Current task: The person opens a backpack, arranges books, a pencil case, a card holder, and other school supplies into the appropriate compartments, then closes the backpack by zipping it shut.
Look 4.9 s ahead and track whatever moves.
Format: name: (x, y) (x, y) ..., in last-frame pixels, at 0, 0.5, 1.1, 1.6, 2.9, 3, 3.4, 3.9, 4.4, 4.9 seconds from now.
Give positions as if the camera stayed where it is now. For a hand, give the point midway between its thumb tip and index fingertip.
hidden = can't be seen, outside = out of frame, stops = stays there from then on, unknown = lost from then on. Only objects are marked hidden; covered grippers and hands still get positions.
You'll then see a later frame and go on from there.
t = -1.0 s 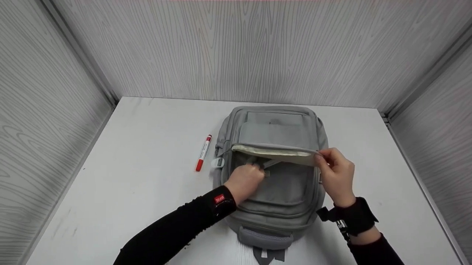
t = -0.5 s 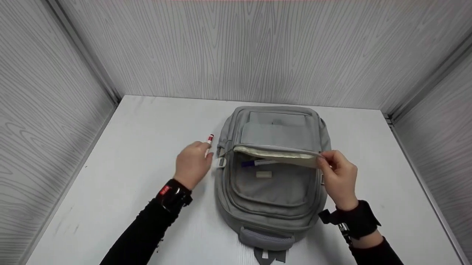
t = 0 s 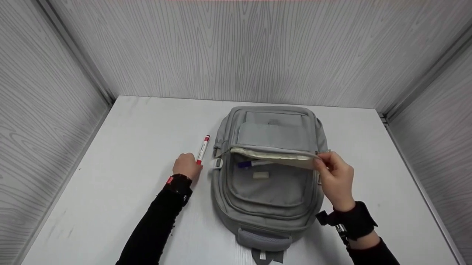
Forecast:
red-capped white marker: (203, 150) (197, 157) (255, 177) (269, 170) hidden hidden hidden hidden hidden hidden
left hand: (193, 162) (184, 170) (230, 181) (245, 172) (221, 156) (220, 158) (220, 188) (255, 212) (274, 215) (247, 192)
right hand: (312, 155) (312, 155) (313, 156) (313, 157) (277, 199) (277, 199) (277, 197) (278, 197) (285, 200) (268, 214)

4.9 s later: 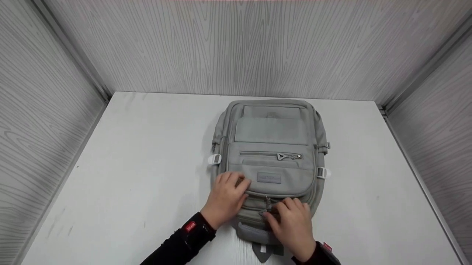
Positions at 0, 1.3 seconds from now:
right hand: (267, 208) (297, 201)

